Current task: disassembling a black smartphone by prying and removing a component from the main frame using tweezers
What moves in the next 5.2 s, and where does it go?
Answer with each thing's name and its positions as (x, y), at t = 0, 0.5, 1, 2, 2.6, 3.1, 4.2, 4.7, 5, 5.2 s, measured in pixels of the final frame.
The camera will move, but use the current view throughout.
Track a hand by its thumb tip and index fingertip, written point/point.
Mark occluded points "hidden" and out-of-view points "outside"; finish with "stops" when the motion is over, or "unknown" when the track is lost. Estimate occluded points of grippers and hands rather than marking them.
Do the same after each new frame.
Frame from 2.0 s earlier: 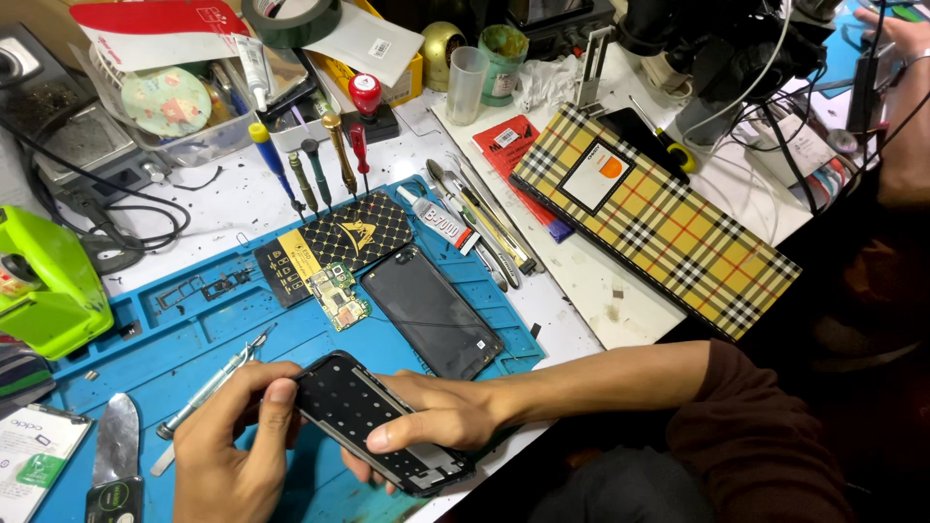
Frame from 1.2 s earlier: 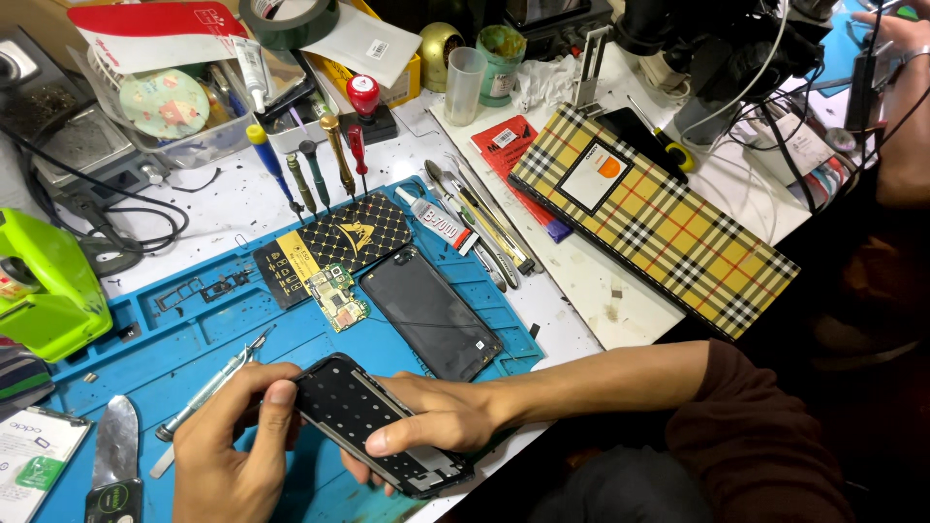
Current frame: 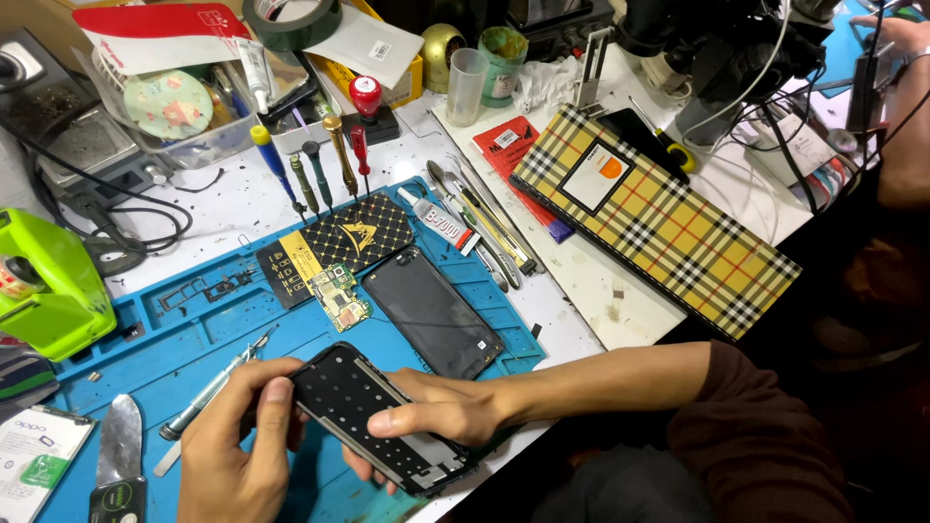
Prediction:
black smartphone frame: (381, 420) (376, 417) (376, 420) (370, 420) (372, 422) (385, 424) (306, 409) (348, 405) (344, 423) (348, 414)
left hand: (280, 380)/(306, 374) (271, 383)/(305, 368) (275, 383)/(300, 378) (257, 382)/(285, 386) (269, 384)/(305, 405) (277, 380)/(305, 421) (188, 374)/(239, 402) (239, 372)/(267, 385) (230, 370)/(264, 409) (210, 368)/(243, 397)
right hand: (368, 421)/(369, 467) (367, 417)/(365, 465) (367, 431)/(364, 471) (375, 444)/(373, 477) (383, 444)/(382, 481) (389, 446)/(391, 484) (387, 461)/(410, 451) (375, 406)/(325, 419) (389, 371)/(339, 465) (391, 366)/(341, 469)

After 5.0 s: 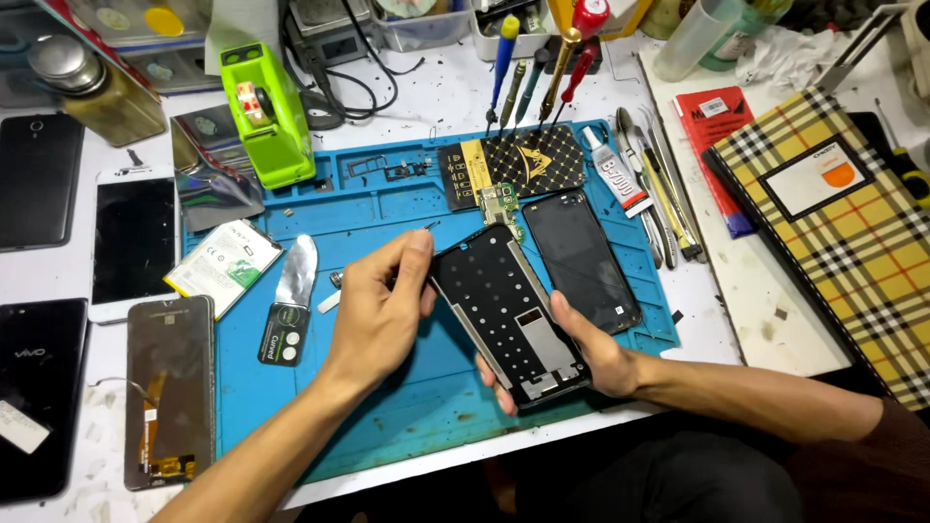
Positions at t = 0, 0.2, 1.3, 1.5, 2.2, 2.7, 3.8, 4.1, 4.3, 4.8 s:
black smartphone frame: (504, 318) (504, 312) (521, 306) (519, 310) (522, 331) stops
curved metal tweezers: (336, 298) (344, 292) (395, 255) (405, 225) (463, 278) (465, 279) (461, 281) (459, 283) (449, 284) (441, 285)
left hand: (427, 233)/(442, 278) (414, 224)/(429, 261) (406, 254)/(381, 256) (412, 235)/(396, 238) (470, 280)/(469, 275) (468, 280)/(469, 273) (472, 279)/(474, 275) (473, 282)/(476, 275) (469, 274)/(470, 271) (465, 268)/(466, 270)
right hand: (557, 288)/(481, 353) (560, 283)/(483, 358) (571, 269)/(472, 309) (567, 266)/(469, 311) (546, 285)/(479, 249) (546, 287)/(480, 250) (534, 300)/(462, 340) (531, 300)/(464, 328) (530, 295)/(463, 333) (530, 289)/(462, 341)

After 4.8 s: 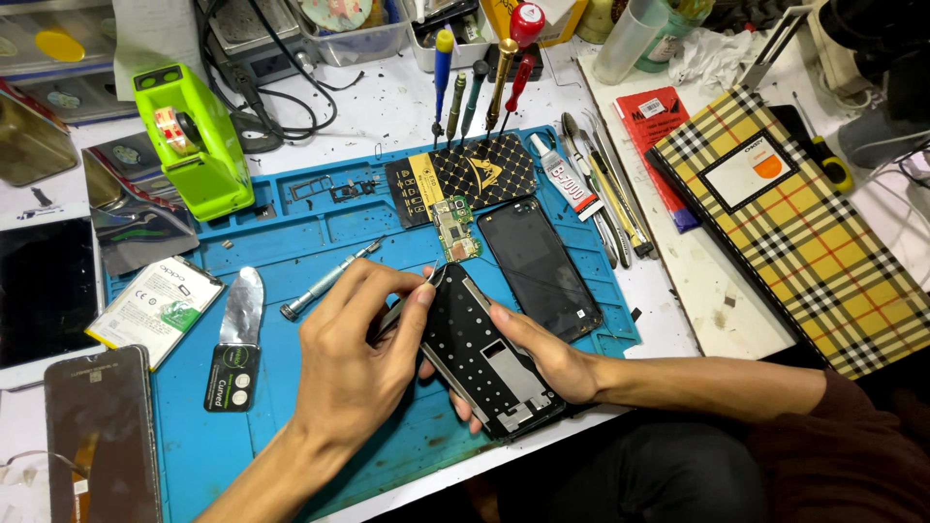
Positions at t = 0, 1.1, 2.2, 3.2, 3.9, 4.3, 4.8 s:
curved metal tweezers: (403, 307) (403, 304) (407, 308) (405, 307) (406, 308) (424, 300) (448, 310)
left hand: (424, 290)/(425, 292) (422, 289)/(425, 290) (428, 296)/(432, 292) (424, 296)/(424, 297) (427, 300)/(430, 296) (433, 304)/(436, 297) (445, 314)/(447, 312)
right hand: (492, 305)/(428, 362) (493, 301)/(426, 363) (487, 310)/(430, 367) (491, 306)/(425, 322) (490, 308)/(427, 367) (488, 316)/(432, 357) (491, 313)/(437, 367)

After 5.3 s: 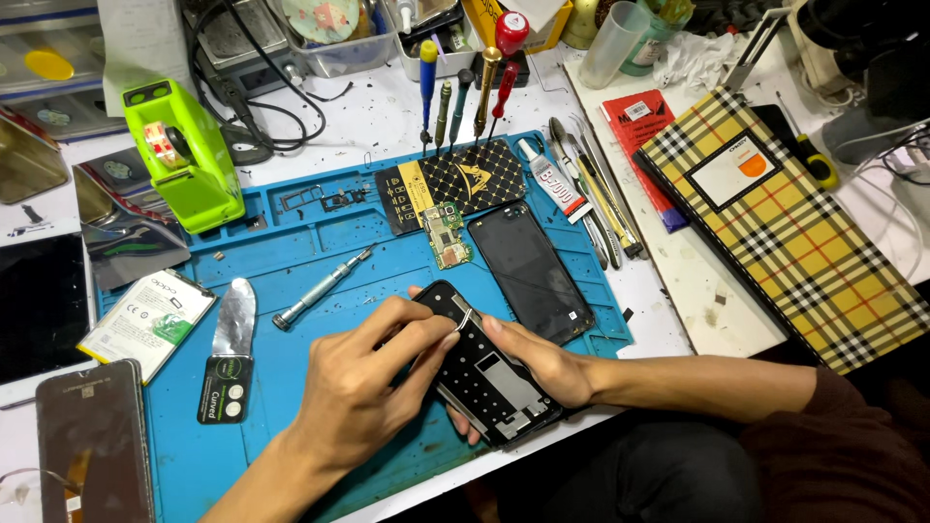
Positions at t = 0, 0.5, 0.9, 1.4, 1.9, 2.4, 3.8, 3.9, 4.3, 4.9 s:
black smartphone frame: (484, 366) (483, 362) (482, 363) (482, 362) (483, 361) (484, 364) (476, 344) (473, 343) (477, 332) (493, 310)
curved metal tweezers: (455, 330) (449, 316) (455, 326) (453, 322) (455, 326) (464, 331) (425, 318) (419, 317) (421, 313) (422, 309)
left hand: (446, 335)/(452, 328) (442, 324)/(443, 315) (446, 332)/(454, 321) (445, 329)/(453, 319) (444, 331)/(452, 320) (446, 339)/(459, 329) (427, 326)/(427, 314) (419, 322)/(419, 311) (400, 325)/(389, 304) (425, 316)/(429, 318)
right hand: (481, 315)/(453, 409) (482, 310)/(443, 393) (476, 311)/(442, 375) (474, 307)/(451, 400) (474, 309)/(457, 409) (476, 307)/(450, 395) (489, 296)/(441, 387) (490, 292)/(437, 381) (507, 321)/(449, 350) (527, 271)/(441, 329)

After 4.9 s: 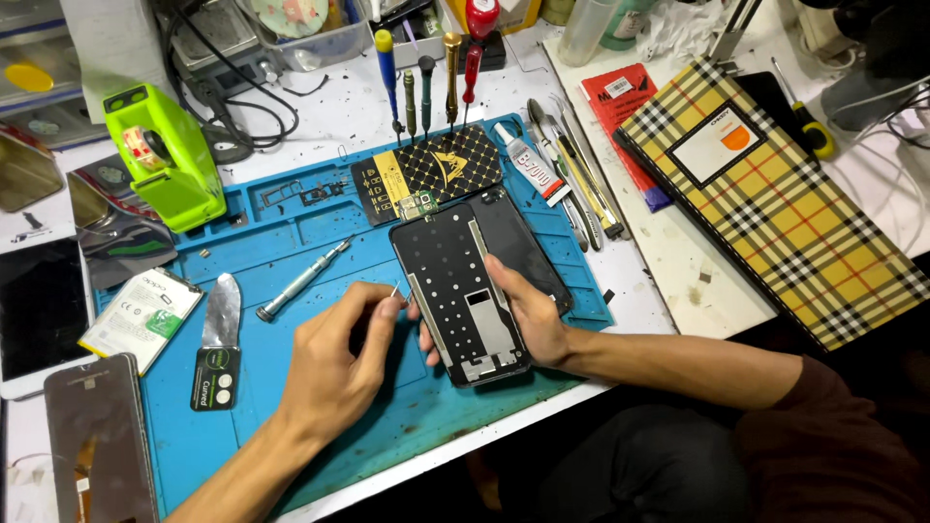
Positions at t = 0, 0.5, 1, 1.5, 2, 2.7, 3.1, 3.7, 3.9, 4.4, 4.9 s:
black smartphone frame: (461, 298) (461, 301) (445, 309) (444, 309) (444, 312) (439, 313) stops
curved metal tweezers: (389, 299) (392, 300) (383, 323) (369, 413) hidden hidden hidden hidden hidden hidden hidden
left hand: (391, 306)/(398, 308) (404, 317)/(402, 317) (399, 302)/(399, 322) (403, 307)/(405, 348) (406, 310)/(401, 333) (401, 302)/(390, 322) stops
right hand: (492, 259)/(413, 318) (486, 267)/(412, 316) (445, 306)/(410, 304) (435, 311)/(404, 293) (440, 311)/(405, 290) (436, 314)/(411, 321) (434, 319)/(405, 324) (434, 315)/(410, 311) (421, 334)/(406, 330) (420, 338)/(404, 334) (434, 324)/(408, 305)

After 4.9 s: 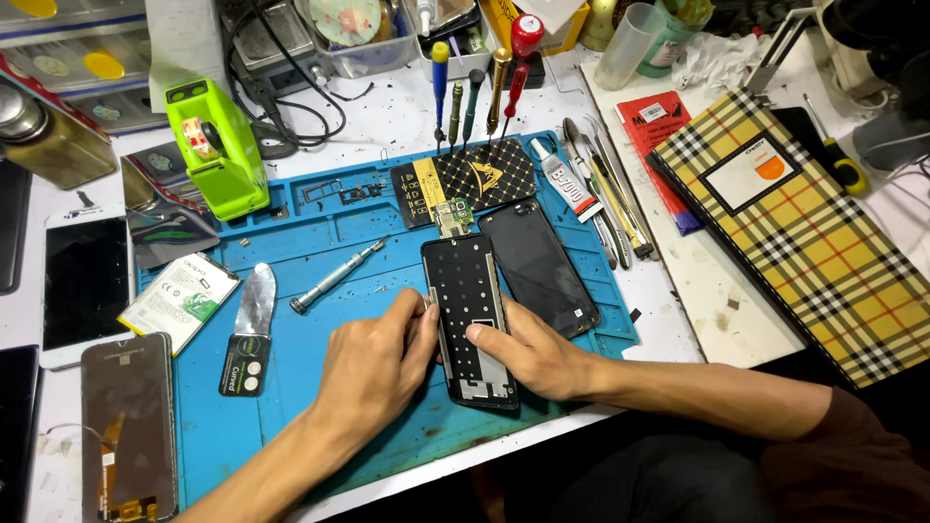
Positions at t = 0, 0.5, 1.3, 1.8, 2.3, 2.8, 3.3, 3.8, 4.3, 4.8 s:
curved metal tweezers: hidden hidden (395, 310) (397, 306) (394, 297) (392, 296) (395, 296) (390, 284) (385, 275) hidden
left hand: (433, 313)/(418, 323) (430, 307)/(419, 329) (423, 299)/(416, 334) (421, 293)/(414, 327) (420, 289)/(411, 321) (412, 285)/(421, 314) (412, 282)/(417, 312) (409, 275)/(413, 303) (404, 269)/(410, 295) (404, 263)/(408, 286)
right hand: (468, 326)/(441, 306) (468, 327)/(440, 311) (465, 334)/(434, 347) (467, 333)/(435, 344) (468, 336)/(432, 329) (465, 349)/(440, 342) (466, 347)/(443, 344) (469, 343)/(444, 342) (471, 341)/(447, 345) (473, 339)/(448, 349)

